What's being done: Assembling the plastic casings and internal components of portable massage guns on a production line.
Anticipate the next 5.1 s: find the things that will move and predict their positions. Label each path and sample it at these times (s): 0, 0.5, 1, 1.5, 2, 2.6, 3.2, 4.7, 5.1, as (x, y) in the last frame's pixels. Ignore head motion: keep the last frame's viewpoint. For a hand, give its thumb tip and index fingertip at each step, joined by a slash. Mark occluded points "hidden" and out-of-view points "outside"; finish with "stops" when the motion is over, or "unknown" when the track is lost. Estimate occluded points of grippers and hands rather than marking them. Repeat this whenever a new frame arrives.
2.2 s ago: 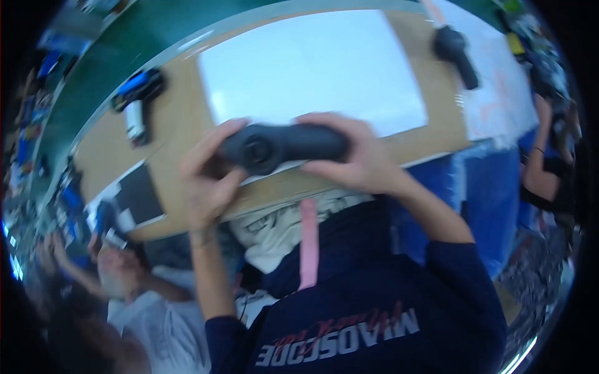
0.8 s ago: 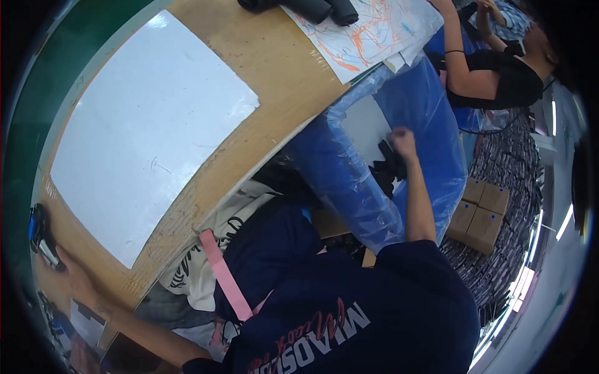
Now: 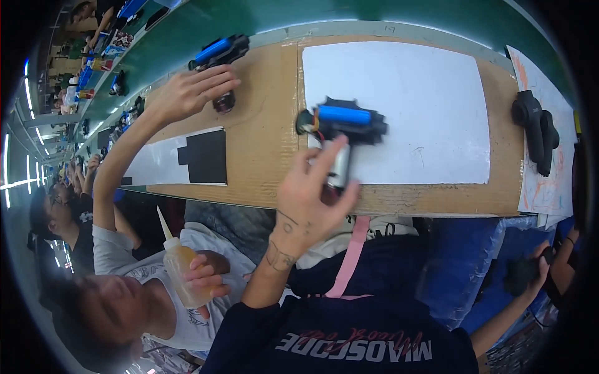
massage gun body with blue battery and motor: (341, 137) (365, 158) (369, 155) (370, 156) (371, 157) (373, 156) (367, 158) (376, 154) (376, 154)
black plastic casing half: (524, 271) (458, 141) (452, 141) (434, 159) (436, 161) (459, 119) (372, 153) (380, 148) (380, 148)
left hand: (343, 177)/(334, 136) (330, 166)/(331, 135) (336, 160)/(342, 128) (337, 159)/(343, 129) (336, 157)/(343, 128) (341, 154)/(339, 125) (340, 156)/(340, 132) (317, 132)/(334, 120) (315, 135)/(329, 124)
right hand: (537, 258)/(538, 247) (470, 186)/(480, 158) (461, 176)/(471, 153) (434, 202)/(438, 151) (432, 218)/(427, 135) (444, 188)/(451, 94) (389, 220)/(349, 137) (382, 248)/(423, 246) (343, 203)/(367, 217)

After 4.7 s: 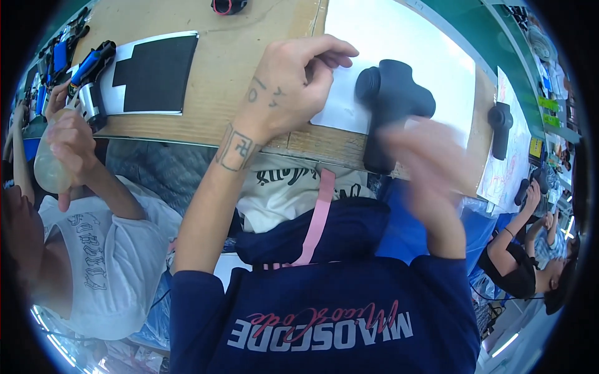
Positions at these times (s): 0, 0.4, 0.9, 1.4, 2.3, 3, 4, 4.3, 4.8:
massage gun body with blue battery and motor: (391, 106) (391, 106) (405, 121) (414, 166) (391, 161) (510, 153) (507, 146) stops
black plastic casing half: (393, 101) (393, 101) (405, 116) (414, 160) (393, 155) (510, 152) (508, 146) stops
massage gun body with blue battery and motor: (227, 5) (227, 5) (227, 5) (227, 5) (227, 5) (227, 5) (365, 65) (366, 99) (375, 100)
black plastic casing half: hidden hidden hidden hidden hidden hidden (435, 239) (487, 232) (434, 116)
left hand: (326, 63)/(350, 57) (321, 66)/(340, 59) (327, 78)/(338, 62) (401, 193)/(431, 143) (364, 191)/(384, 122) (222, 15)/outside (359, 119)/(354, 74) (317, 111)/(326, 67) (333, 90)/(339, 62)
right hand: (428, 200)/(456, 202) (339, 150)/(371, 170) (398, 151)/(419, 134) (392, 160)/(416, 144) (375, 185)/(402, 151) (504, 163)/(493, 161) (434, 249)/(434, 243) (478, 236)/(482, 222) (462, 131)/(473, 95)

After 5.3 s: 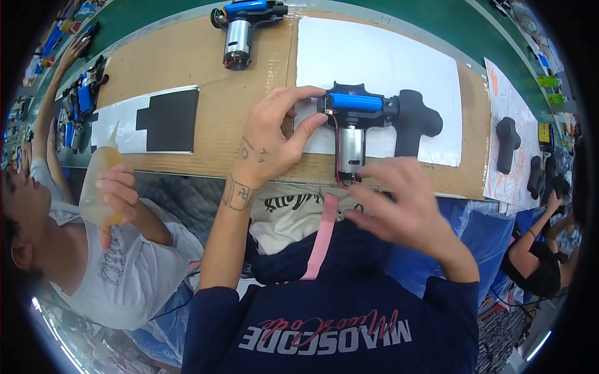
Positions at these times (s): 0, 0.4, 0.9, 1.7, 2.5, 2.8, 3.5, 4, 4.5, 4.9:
massage gun body with blue battery and motor: (354, 122) (354, 121) (352, 122) (349, 123) (354, 127) (354, 127) (354, 127) (381, 107) (405, 72) (392, 84)
black plastic casing half: (414, 122) (414, 122) (407, 126) (352, 121) (355, 124) (355, 124) (355, 124) (382, 103) (408, 67) (394, 78)
left hand: (321, 120)/(321, 96) (318, 119)/(320, 93) (319, 125)/(322, 94) (317, 126)/(319, 98) (290, 99)/(316, 88) (276, 88)/(298, 78) (272, 79)/(293, 76) (331, 113)/(348, 69) (378, 81)/(387, 37) (364, 83)/(345, 68)
right hand: (366, 200)/(359, 175) (361, 202)/(347, 183) (407, 168)/(408, 98) (366, 185)/(339, 92) (365, 73)/(385, 92) (311, 69)/(346, 99) (304, 133)/(341, 146) (381, 139)/(389, 131) (437, 76)/(404, 76) (394, 147)/(393, 100)

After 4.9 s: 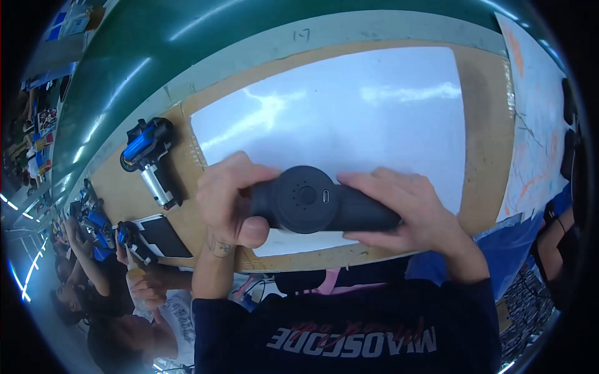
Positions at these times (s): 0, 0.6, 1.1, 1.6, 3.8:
massage gun body with blue battery and motor: (318, 203) (315, 219) (293, 213) (297, 219) hidden
black plastic casing half: (318, 195) (316, 216) (293, 212) (300, 218) hidden
left hand: (279, 221)/(266, 169) (320, 239)/(299, 182) (308, 215)/(281, 180) (306, 190)/(297, 152) unknown
right hand: (351, 240)/(344, 179) (349, 213)/(338, 186) (361, 202)/(351, 166) (372, 179)/(362, 171) (364, 185)/(357, 181)

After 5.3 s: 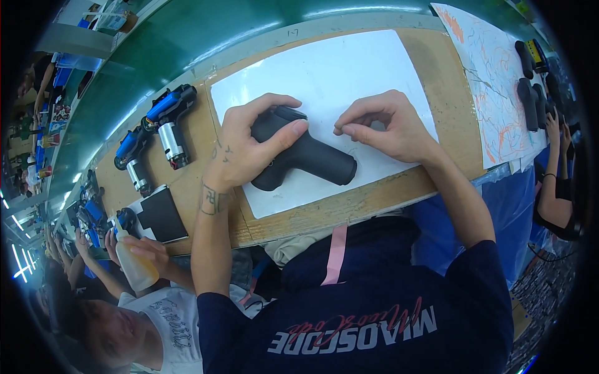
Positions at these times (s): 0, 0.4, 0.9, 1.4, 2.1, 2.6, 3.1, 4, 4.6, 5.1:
massage gun body with blue battery and motor: (295, 150) (295, 151) (294, 149) (296, 150) (297, 125) (308, 107) (308, 139) (291, 147) (302, 131) (301, 147)
black plastic casing half: (297, 146) (296, 147) (296, 145) (297, 146) (297, 119) (307, 101) (309, 135) (293, 144) (303, 126) (302, 141)
left hand: (305, 128)/(295, 107) (306, 128)/(296, 107) (302, 128)/(297, 108) (307, 128)/(296, 108) (313, 145)/(292, 88) (310, 136)/(278, 78) (318, 154)/(288, 105) (299, 127)/(279, 102) (311, 152)/(285, 104) (311, 156)/(276, 122)
right hand: (348, 130)/(339, 129) (348, 133)/(339, 129) (357, 134)/(346, 137) (363, 127)/(341, 128) (344, 142)/(328, 106) (348, 137)/(349, 96) (338, 159)/(331, 127) (320, 207)/(304, 132) (330, 172)/(325, 116) (328, 177)/(330, 137)

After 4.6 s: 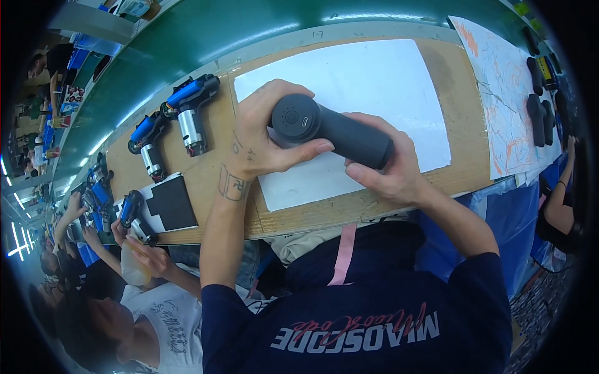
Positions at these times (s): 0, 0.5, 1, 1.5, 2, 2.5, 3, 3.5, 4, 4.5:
massage gun body with blue battery and motor: (323, 129) (321, 144) (403, 65) (488, 82) stops
black plastic casing half: (325, 123) (323, 139) (399, 62) (489, 80) stops
massage gun body with blue battery and motor: (189, 107) (189, 107) (189, 107) (178, 104) (256, 120) (300, 163) (312, 156) (343, 164) (348, 162) (351, 161)
black plastic casing half: hidden hidden hidden hidden hidden (521, 214) (397, 145) (405, 158) (390, 120) (390, 120)
left hand: (331, 150)/(309, 102) (330, 153)/(299, 118) (277, 92)/(266, 89) (195, 122)/(174, 108) (260, 161)/(256, 122) (269, 182)/(252, 159) (280, 169)/(277, 139) (306, 170)/(310, 139) (307, 172)/(309, 143) (310, 172)/(311, 144)
right hand: (347, 170)/(345, 117) (344, 176)/(349, 137) (439, 76)/(417, 67) (498, 161)/(505, 151) (419, 219)/(431, 214) (532, 212)/(528, 192) (396, 160)/(395, 98) (415, 204)/(408, 124) (369, 241)/(352, 223) (363, 249)/(355, 223)

